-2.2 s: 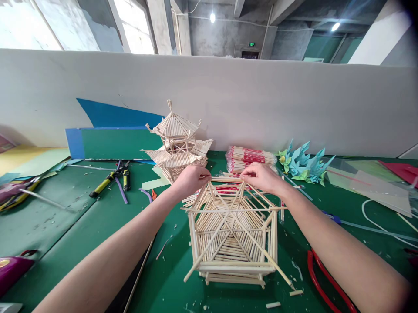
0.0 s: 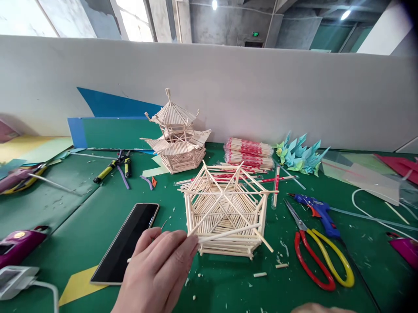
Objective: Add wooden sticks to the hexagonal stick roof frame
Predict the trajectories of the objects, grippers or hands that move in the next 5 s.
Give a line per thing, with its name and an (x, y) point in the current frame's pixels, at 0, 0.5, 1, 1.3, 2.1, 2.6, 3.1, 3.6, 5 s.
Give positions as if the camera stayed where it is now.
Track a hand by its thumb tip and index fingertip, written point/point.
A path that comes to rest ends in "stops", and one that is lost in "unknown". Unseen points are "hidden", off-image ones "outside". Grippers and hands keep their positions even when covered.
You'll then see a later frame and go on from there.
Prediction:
left hand: (181, 255)/(199, 243) (183, 252)/(198, 241) (185, 243)/(199, 236) (189, 237)/(201, 237) (192, 234)/(204, 233) stops

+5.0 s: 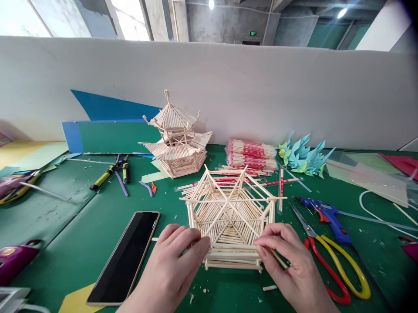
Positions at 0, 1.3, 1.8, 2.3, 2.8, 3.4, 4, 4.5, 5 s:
plain wooden stick: (232, 246) (237, 246) (231, 248) (229, 247) (230, 247) (228, 246) (225, 238) (227, 244) (230, 246)
left hand: (199, 248)/(212, 247) (197, 250)/(212, 247) (199, 250)/(211, 249) (197, 251)/(211, 245) (197, 253)/(210, 248) (195, 253)/(209, 247) (181, 246)/(194, 236) (192, 251)/(203, 241) (194, 249)/(207, 244)
right hand: (263, 251)/(257, 250) (294, 238)/(285, 233) (257, 250)/(250, 244) (255, 250)/(252, 247) (256, 248)/(253, 248) (254, 247)/(252, 246) (261, 244)/(256, 247) stops

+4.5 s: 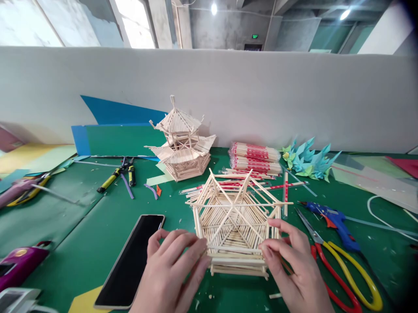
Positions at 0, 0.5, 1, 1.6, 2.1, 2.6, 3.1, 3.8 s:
plain wooden stick: (234, 250) (237, 251) (237, 251) (237, 252) (241, 249) (242, 251) (245, 249) (238, 245)
right hand: (267, 252)/(263, 251) (266, 251)/(263, 254) (266, 252)/(263, 255) (265, 253)/(263, 252) (279, 251)/(268, 245) (277, 256)/(271, 252) (342, 233)/(340, 227) (301, 246)/(295, 236)

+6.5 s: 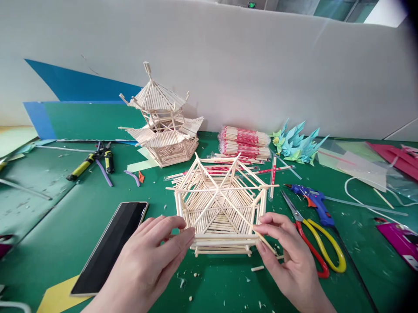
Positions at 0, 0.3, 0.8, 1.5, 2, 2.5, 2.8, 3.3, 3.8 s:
right hand: (262, 242)/(256, 232) (261, 243)/(255, 233) (262, 243)/(254, 238) (261, 243)/(255, 240) (261, 244)/(255, 241) (260, 244)/(254, 241) (261, 244)/(254, 240) (261, 242)/(254, 240) (267, 243)/(261, 229)

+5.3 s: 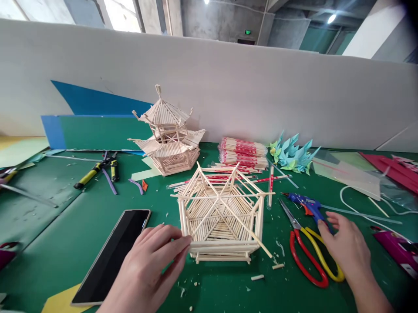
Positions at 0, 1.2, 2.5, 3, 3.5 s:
scissors with red and yellow handles: (304, 237) hidden (315, 247) (316, 247) (312, 246)

